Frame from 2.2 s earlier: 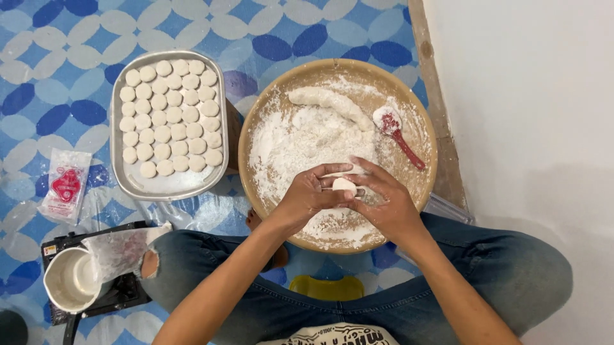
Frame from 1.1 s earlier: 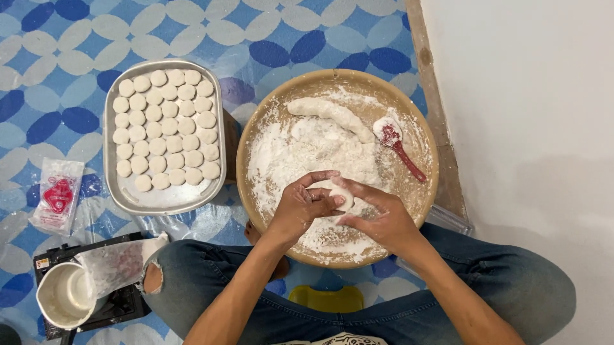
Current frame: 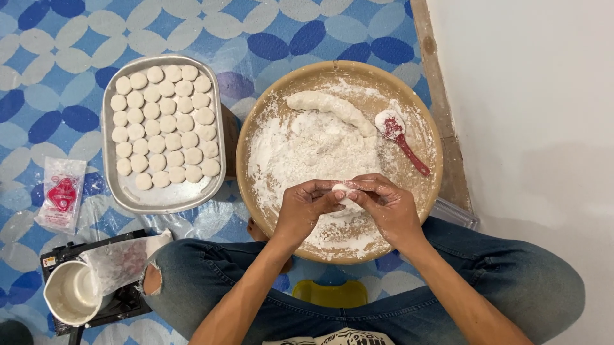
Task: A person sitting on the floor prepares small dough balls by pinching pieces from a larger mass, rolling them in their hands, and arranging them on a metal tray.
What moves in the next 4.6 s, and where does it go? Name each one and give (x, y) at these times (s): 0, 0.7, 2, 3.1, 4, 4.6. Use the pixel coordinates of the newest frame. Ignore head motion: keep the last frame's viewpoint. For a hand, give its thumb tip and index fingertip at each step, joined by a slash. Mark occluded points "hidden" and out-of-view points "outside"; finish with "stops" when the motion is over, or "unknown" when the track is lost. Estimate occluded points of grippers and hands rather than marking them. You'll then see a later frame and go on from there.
left hand: (342, 195)/(339, 186) (337, 192)/(339, 187) (347, 195)/(341, 181) (352, 208)/(341, 175) (343, 197)/(338, 181) (342, 187)/(336, 168)
right hand: (352, 195)/(350, 187) (337, 213)/(337, 176) (355, 190)/(359, 179) (352, 198)/(354, 185) (359, 195)/(358, 174) (351, 196)/(356, 180)

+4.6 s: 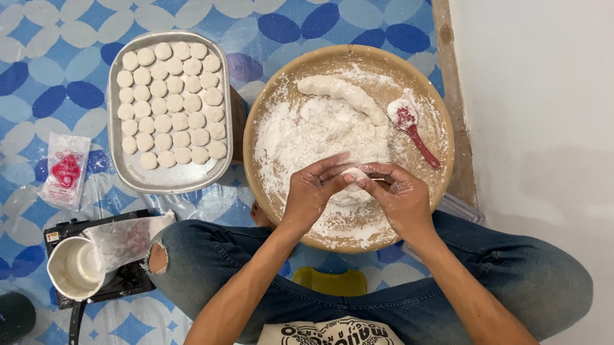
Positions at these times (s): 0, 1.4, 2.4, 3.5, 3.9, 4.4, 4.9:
left hand: (352, 178)/(346, 159) (344, 179)/(343, 169) (349, 183)/(344, 169) (344, 178)/(341, 169) (355, 191)/(347, 164) (351, 185)/(347, 173) (340, 174)/(338, 162)
right hand: (361, 187)/(366, 172) (358, 185)/(357, 155) (362, 183)/(365, 171) (373, 179)/(376, 164) (370, 180)/(372, 166) (367, 178)/(367, 169) (356, 187)/(359, 167)

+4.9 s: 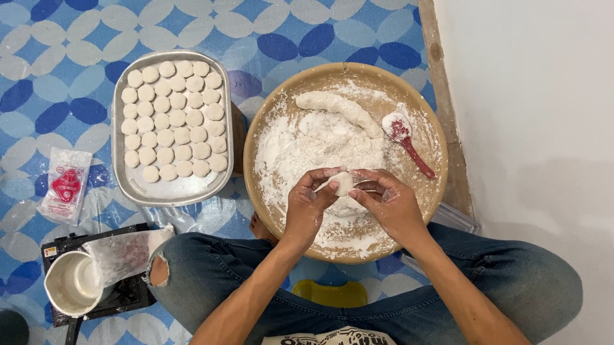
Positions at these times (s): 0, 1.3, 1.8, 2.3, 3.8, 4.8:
left hand: (337, 183)/(335, 171) (341, 188)/(338, 171) (338, 186)/(339, 176) (334, 179)/(341, 173) (350, 189)/(344, 172) (346, 185)/(338, 166)
right hand: (352, 195)/(355, 176) (353, 190)/(351, 170) (352, 190)/(346, 170) (352, 187)/(348, 168) (361, 188)/(365, 172) (365, 186)/(365, 180)

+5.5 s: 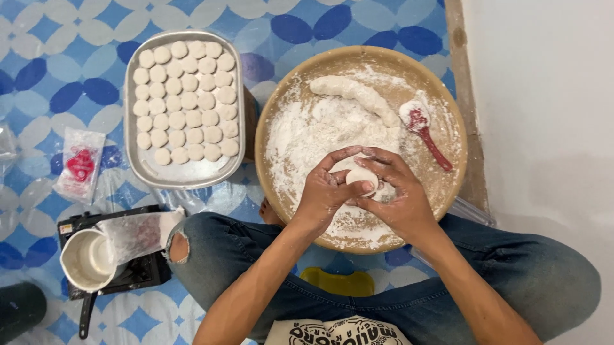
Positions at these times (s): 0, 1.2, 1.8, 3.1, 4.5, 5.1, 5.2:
small white dough disc: (362, 181) (352, 170) (349, 171) (349, 171) (341, 166) stops
left hand: (370, 186)/(356, 149) (348, 173)/(344, 159) (341, 169)/(340, 160) (347, 178)/(340, 154) (348, 169)/(342, 150) (339, 166)/(335, 154) (337, 167)/(335, 157)
right hand: (350, 203)/(359, 161) (365, 165)/(360, 156) (353, 174)/(351, 155) (359, 170)/(359, 157) (346, 182)/(351, 160) (352, 170)/(354, 150) (351, 172)/(350, 152)

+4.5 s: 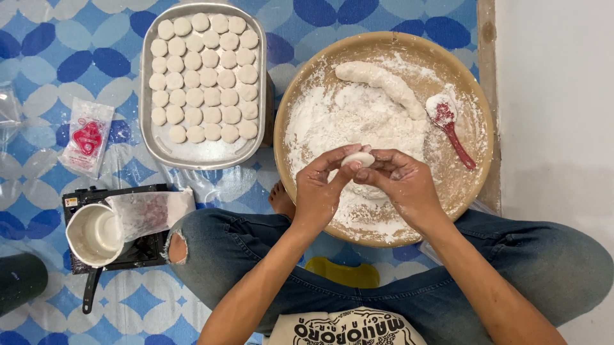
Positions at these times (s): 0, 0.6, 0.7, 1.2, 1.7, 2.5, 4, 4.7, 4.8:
small white dough disc: (358, 161) (360, 159) (359, 161) (360, 166) (369, 179) (367, 165) (358, 161) (336, 172) (328, 173)
left hand: (366, 165)/(360, 145) (355, 161)/(351, 149) (352, 162)/(350, 152) (358, 164)/(352, 145) (368, 187)/(353, 136) (359, 167)/(341, 136) (354, 163)/(349, 146) (344, 179)/(307, 123) (332, 177)/(294, 120)
right hand: (361, 178)/(366, 156) (370, 166)/(372, 146) (368, 168)/(369, 148) (351, 189)/(359, 147) (350, 198)/(356, 159) (383, 169)/(387, 152) (376, 166)/(367, 139) (362, 169)/(361, 142) (353, 168)/(353, 143)

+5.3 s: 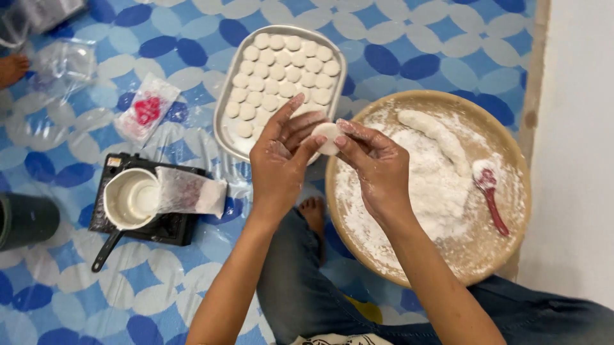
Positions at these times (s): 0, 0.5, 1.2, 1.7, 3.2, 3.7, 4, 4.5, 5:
small white dough disc: (327, 138) (227, 116) (229, 126) (231, 127) (247, 119) stops
left hand: (326, 137)/(298, 93) (219, 115)/(212, 106) (225, 127)/(228, 115) (222, 132)/(232, 116) (434, 205)/(434, 202) (426, 187)/(431, 181) (429, 189)/(431, 188) (422, 192)/(423, 191) (424, 197)/(423, 185)
right hand: (340, 140)/(346, 125) (235, 114)/(238, 105) (242, 138)/(239, 122) (245, 142)/(245, 126) (447, 218)/(452, 212) (437, 206)/(441, 193) (428, 200)/(432, 191) (443, 203)/(453, 196) (444, 203)/(451, 196)

